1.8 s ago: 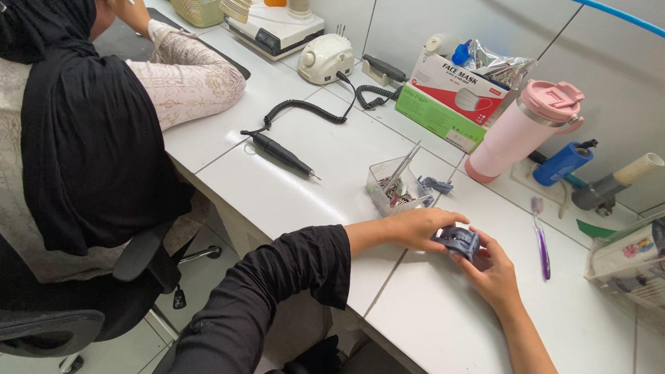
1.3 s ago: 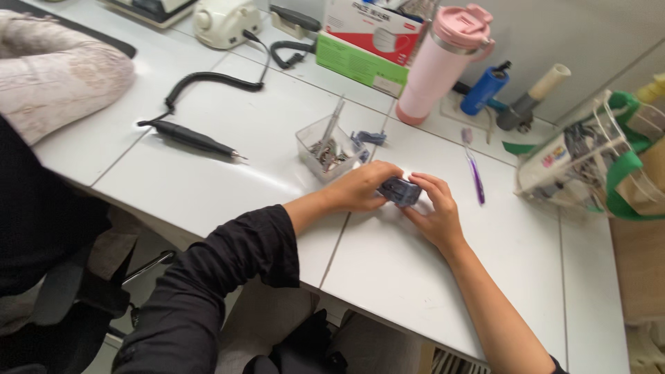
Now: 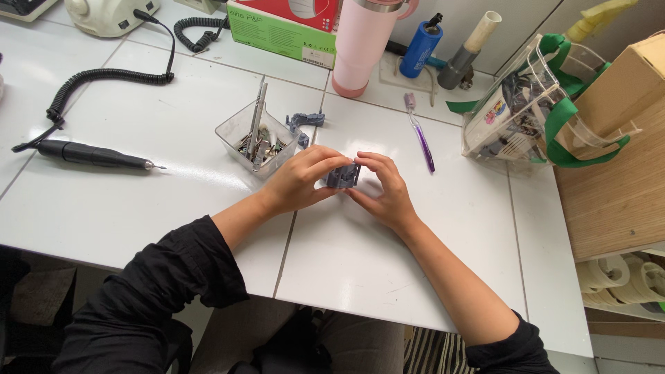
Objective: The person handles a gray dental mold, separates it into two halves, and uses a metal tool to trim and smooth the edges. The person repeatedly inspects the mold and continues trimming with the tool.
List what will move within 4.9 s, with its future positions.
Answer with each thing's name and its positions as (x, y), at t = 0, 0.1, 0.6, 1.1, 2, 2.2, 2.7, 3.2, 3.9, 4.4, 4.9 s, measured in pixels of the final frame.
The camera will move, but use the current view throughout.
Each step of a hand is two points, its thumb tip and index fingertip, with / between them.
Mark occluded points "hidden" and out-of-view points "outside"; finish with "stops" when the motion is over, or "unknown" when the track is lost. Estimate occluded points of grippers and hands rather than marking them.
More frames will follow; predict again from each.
gray dental mold half: (341, 181) (341, 181) (342, 180) (342, 179) (344, 181) (343, 180) (345, 171) (349, 171) stops
left hand: (340, 188)/(348, 162) (339, 189)/(349, 162) (340, 188)/(342, 172) (340, 188)/(342, 173) (340, 179)/(340, 175) (339, 172)/(337, 167) (331, 159)/(332, 155) (334, 162)/(335, 157) (327, 162)/(329, 172) (337, 169)/(334, 170) (337, 171)/(340, 168)
right hand: (347, 191)/(357, 160) (348, 192)/(355, 161) (352, 187)/(357, 158) (348, 190)/(357, 159) (349, 190)/(354, 161) (350, 189)/(354, 162) (358, 185)/(357, 157) (368, 173)/(366, 152) stops

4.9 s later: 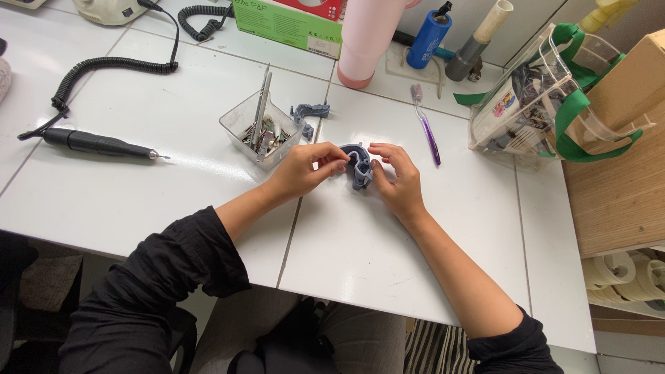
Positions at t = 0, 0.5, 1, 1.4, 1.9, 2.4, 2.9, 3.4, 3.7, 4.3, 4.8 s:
gray dental mold half: (359, 157) (359, 158) (354, 147) (356, 145) (358, 150) (376, 137) (381, 136) stops
left hand: (342, 164)/(345, 161) (338, 162)/(345, 151) (332, 165)/(344, 142) (333, 166)/(340, 132) (336, 173)/(343, 137) (334, 172)/(338, 152) (343, 174)/(339, 157) (345, 165)/(345, 146) (339, 166)/(351, 144) (337, 168)/(350, 147) (348, 184)/(357, 167)
right hand: (373, 162)/(371, 150) (371, 163)/(371, 148) (371, 165)/(368, 157) (372, 160)/(370, 155) (361, 171)/(373, 146) (379, 154)/(390, 138) (365, 167)/(378, 154) (369, 176)/(383, 146) (366, 187)/(388, 158) (355, 194)/(381, 169) (364, 173)/(369, 153)

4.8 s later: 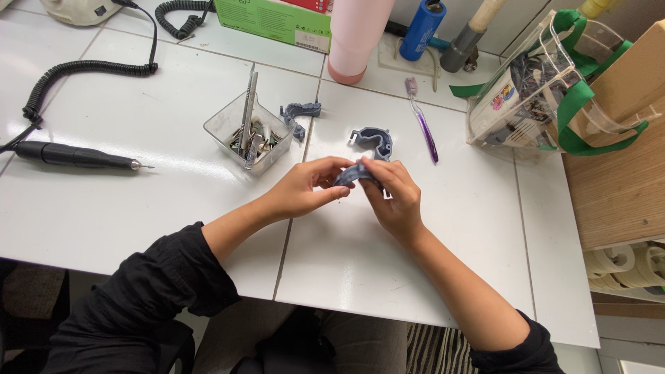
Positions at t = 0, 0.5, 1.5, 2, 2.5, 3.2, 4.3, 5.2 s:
gray dental mold half: (355, 172) (340, 141) (354, 167) (356, 172) (348, 153) (340, 157) (343, 165) (343, 165)
left hand: (343, 191)/(353, 171) (338, 173)/(336, 159) (347, 191)/(347, 173) (347, 192)/(349, 175) (347, 187)/(346, 166) (337, 178)/(331, 147) outside outside/(471, 357)
right hand: (360, 178)/(364, 157) (358, 181)/(351, 176) (353, 185)/(356, 184) (359, 183)/(356, 181) (366, 178)/(358, 173) (386, 152)/(388, 140) (397, 155)/(396, 147) (401, 158)/(398, 150)

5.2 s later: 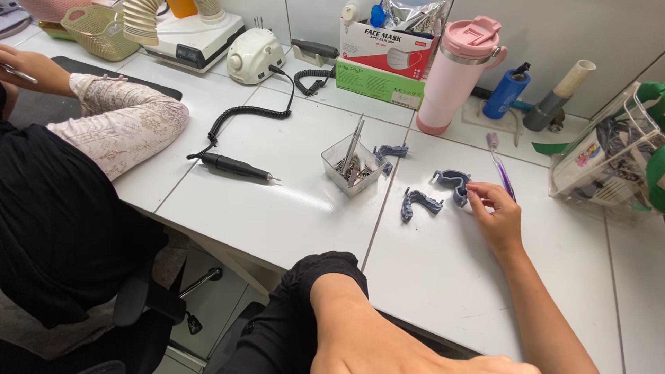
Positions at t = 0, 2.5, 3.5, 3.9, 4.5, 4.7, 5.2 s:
gray dental mold half: (455, 181) (455, 181) (455, 173) (467, 161) (455, 166) stops
gray dental mold half: (418, 198) (418, 198) (425, 203) (431, 190) (436, 196) stops
left hand: (465, 316)/(519, 324) outside (421, 205)/(419, 191) (431, 188)/(425, 174) (432, 198)/(438, 187) (431, 202)/(436, 191) (434, 206)/(434, 192)
right hand: (471, 193)/(468, 186) (463, 187)/(462, 182) (458, 191)/(465, 190) (462, 177)/(468, 184) (462, 177)/(463, 179) (456, 174)/(457, 176) (467, 171)/(465, 163)

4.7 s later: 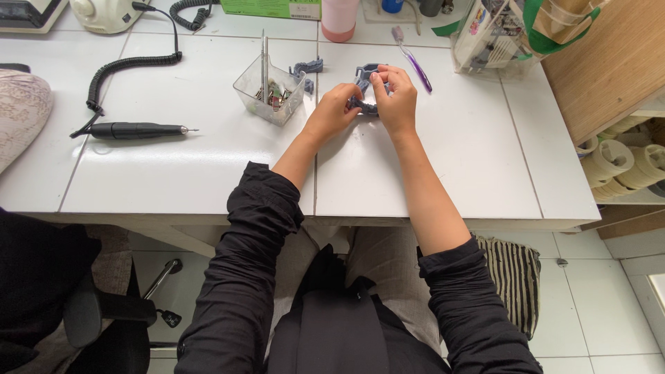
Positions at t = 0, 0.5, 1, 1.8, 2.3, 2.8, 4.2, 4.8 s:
gray dental mold half: (362, 105) (363, 101) (376, 109) (358, 100) (347, 95) (349, 89) (349, 104) (349, 103)
metal scalpel: (265, 66) (265, 66) (265, 66) (286, 10) (419, 47) (432, 99) (419, 123) (415, 126)
left hand: (359, 112)/(360, 98) (361, 114)/(358, 99) (364, 123)/(359, 113) (367, 105)/(360, 94) (357, 101)/(352, 92) (357, 105)/(351, 86) (360, 114)/(347, 100) (359, 114)/(348, 101)
right hand: (374, 75)/(375, 78) (383, 67)/(379, 60) (289, 61)/(289, 56) (284, 19)/(286, 24) (427, 44)/(420, 42) (405, 95)/(407, 88) (385, 108)/(386, 104) (382, 110)/(384, 104)

